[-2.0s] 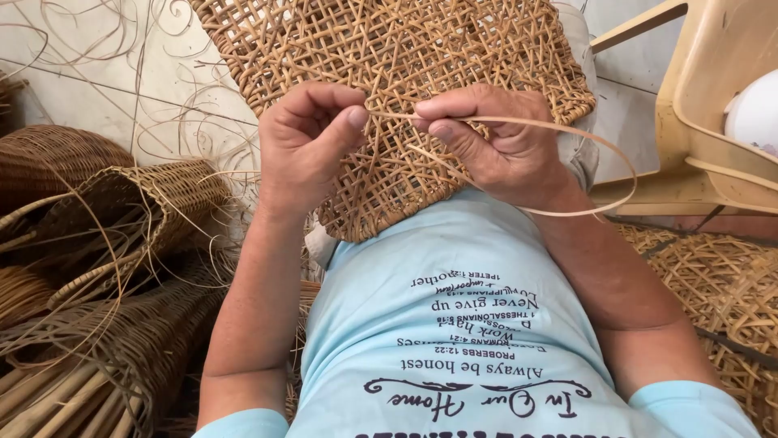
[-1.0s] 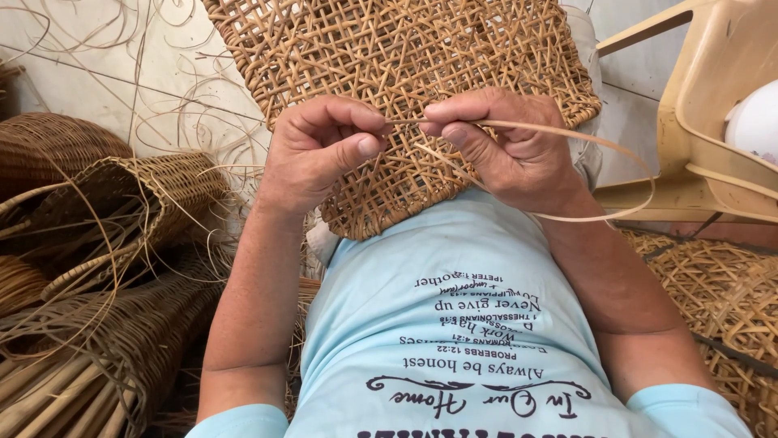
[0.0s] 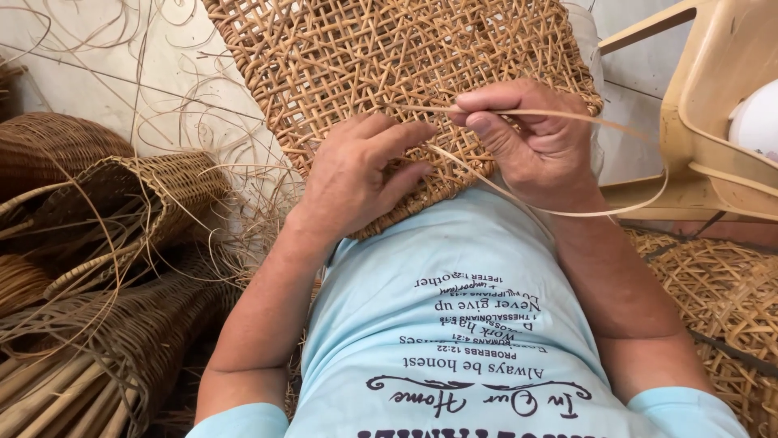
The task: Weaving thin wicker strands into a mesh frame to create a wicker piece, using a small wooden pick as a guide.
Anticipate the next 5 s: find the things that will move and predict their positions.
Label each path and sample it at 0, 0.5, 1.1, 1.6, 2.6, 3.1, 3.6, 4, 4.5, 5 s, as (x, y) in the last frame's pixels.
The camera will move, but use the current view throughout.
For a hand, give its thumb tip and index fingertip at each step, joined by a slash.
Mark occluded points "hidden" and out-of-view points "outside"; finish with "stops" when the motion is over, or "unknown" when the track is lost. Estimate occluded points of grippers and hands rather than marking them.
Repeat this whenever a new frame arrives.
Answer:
thin wicker strand: (665, 180) (597, 192) (600, 188) (627, 189) (612, 178) (590, 225) (600, 228) (568, 237) (561, 242) (570, 237)
left hand: (435, 167)/(432, 133) (396, 142)/(383, 140) (394, 143)/(385, 140) (407, 137)/(399, 131) (390, 138)/(389, 135) (407, 158)/(404, 154) (409, 162)/(405, 156) (410, 205)/(423, 185) (410, 209)/(431, 188) (415, 214)/(437, 189)
right hand: (470, 113)/(463, 103) (475, 101)/(473, 87) (483, 103)/(479, 93) (486, 102)/(480, 90) (484, 118)/(480, 114) (487, 128)/(482, 122) (486, 127)/(480, 124) (472, 137)/(466, 131) (455, 145)/(449, 139) (464, 130)/(457, 126)

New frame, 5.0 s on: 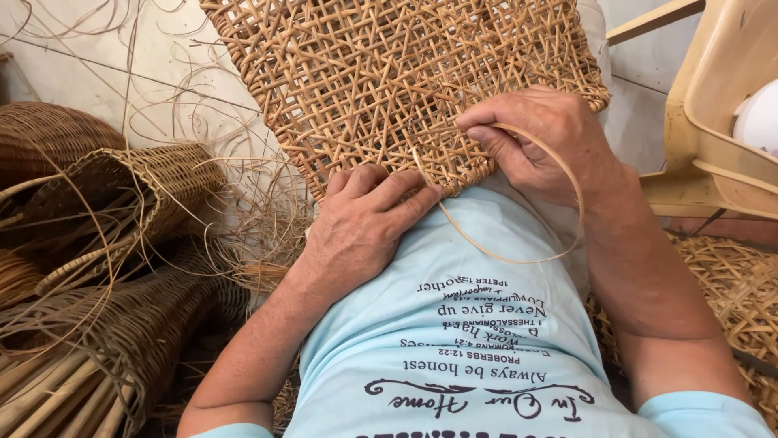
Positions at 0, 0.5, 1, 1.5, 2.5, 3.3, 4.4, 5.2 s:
thin wicker strand: (576, 241) (552, 243) (540, 239) (580, 227) (545, 198) (545, 194) (538, 190) (519, 181)
left hand: (415, 214)/(439, 188) (422, 219)/(448, 188) (423, 219)/(449, 187) (415, 209)/(433, 181) (378, 139)/(371, 139) (375, 139)/(372, 137) (371, 138)/(372, 131) (339, 140)/(348, 136)
right hand: (468, 128)/(461, 123) (440, 135)/(444, 137) (428, 136)/(438, 136) (455, 127)/(456, 121) (479, 109)/(466, 109) stops

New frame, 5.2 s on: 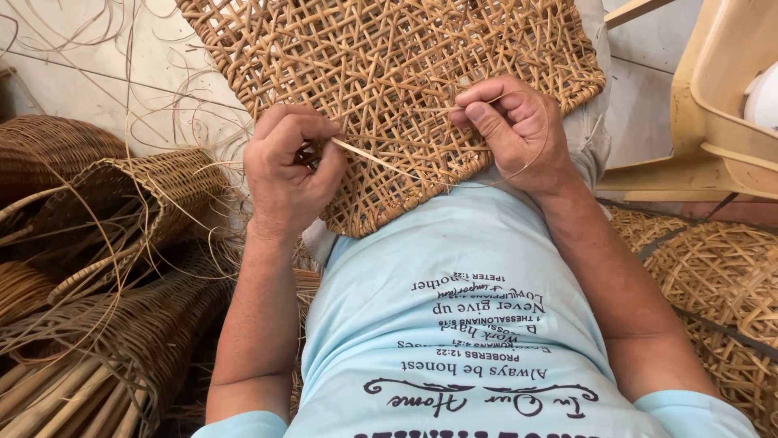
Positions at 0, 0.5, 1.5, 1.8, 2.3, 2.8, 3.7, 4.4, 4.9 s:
thin wicker strand: (511, 175) (509, 174) (512, 171) (520, 178) (506, 206) (494, 214) (446, 234) (399, 236) (415, 233)
left hand: (325, 141)/(334, 137) (323, 139)/(332, 137) (322, 139)/(328, 137) (321, 138)/(330, 136) (331, 128)/(335, 127) (334, 134)/(332, 135) (408, 221)/(409, 216) stops
right hand: (469, 105)/(460, 102) (468, 104)/(459, 102) (469, 108)/(458, 104) (482, 113)/(471, 111) (476, 140)/(468, 139) (478, 147)/(469, 149) (444, 128)/(439, 124) (409, 119)/(435, 116) (408, 115)/(409, 118)

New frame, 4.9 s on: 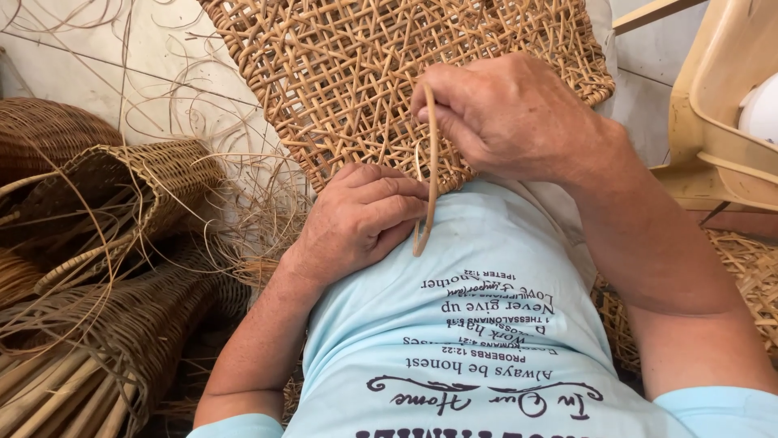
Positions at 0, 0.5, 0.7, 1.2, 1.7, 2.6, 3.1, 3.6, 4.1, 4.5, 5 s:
thin wicker strand: (428, 229) (466, 220) (475, 223) (447, 225) (442, 227) (460, 157) (459, 156) (477, 166) (516, 235) (483, 232) (423, 246)
left hand: (422, 216)/(428, 209) (422, 217)/(429, 212) (424, 219)/(431, 213) (419, 215)/(421, 208) (422, 217)/(424, 210) (349, 134)/(343, 143) (343, 132)/(338, 136) (350, 131)/(344, 142) (426, 208)/(418, 201) (436, 219)/(430, 212) (445, 230)/(443, 217)
right hand: (426, 109)/(426, 112) (466, 114)/(460, 114) (470, 112)/(466, 110) (445, 113)/(443, 110) (444, 116)/(440, 114) (439, 114)/(429, 108) (445, 115)/(433, 116) (461, 113)/(450, 117) (484, 122)/(473, 120) (486, 122)/(476, 122) (447, 123)/(450, 120)

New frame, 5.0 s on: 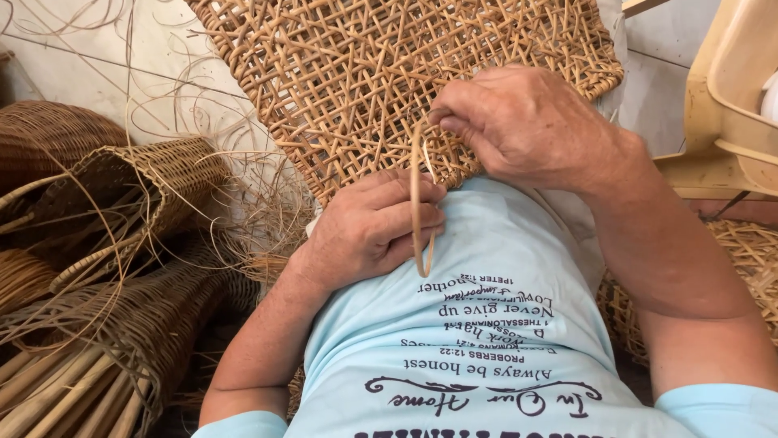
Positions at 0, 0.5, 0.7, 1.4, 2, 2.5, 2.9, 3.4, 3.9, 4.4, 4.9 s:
thin wicker strand: (418, 249) (455, 231) (471, 229) (490, 219) (676, 215) (708, 195) (700, 203) (698, 225) (689, 213) (688, 206) (642, 232)
left hand: (439, 233)/(438, 220) (439, 225)/(440, 214) (438, 225)/(439, 213) (388, 157)/(379, 137) (368, 114)/(375, 81) (390, 153)/(422, 109) (418, 165)/(424, 145) (412, 163)/(415, 145) (413, 175)/(410, 152) (408, 168)/(406, 129) (424, 184)/(424, 156)
right hand: (441, 121)/(445, 118) (454, 121)/(443, 122) (446, 131)/(435, 128) (459, 131)/(450, 131) (492, 98)/(501, 99) (474, 104)/(488, 95) (457, 117)/(474, 111) (455, 164)/(457, 135) (451, 171)/(448, 145) (450, 154)/(454, 139) (471, 113)/(477, 105)

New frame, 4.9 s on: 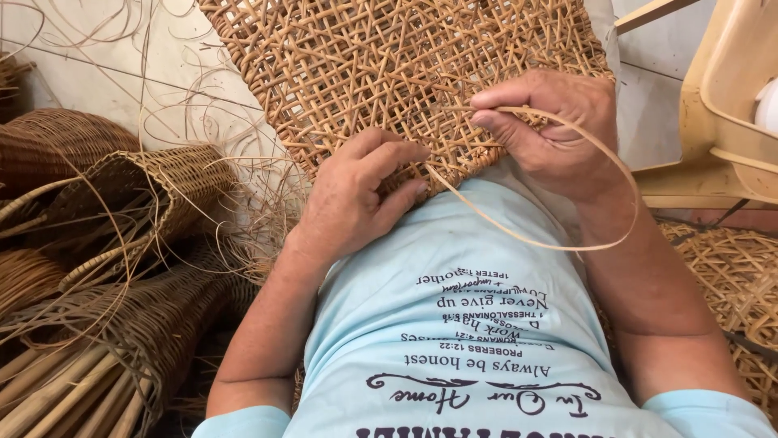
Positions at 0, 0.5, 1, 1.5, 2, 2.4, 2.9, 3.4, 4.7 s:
thin wicker strand: (632, 224) (479, 277) (455, 311) (544, 233) (581, 242) (566, 222) (574, 235) (567, 238) (557, 218)
left hand: (425, 181)/(425, 153) (426, 195)/(438, 181) (427, 195)/(447, 176) stops
right hand: (469, 113)/(475, 105) (435, 126)/(438, 125) (431, 142)/(450, 166) (433, 136)/(434, 129) (444, 137)/(448, 135) (445, 131)/(446, 126) (449, 135)/(450, 132) (445, 134)/(446, 132) (448, 124)/(447, 127)

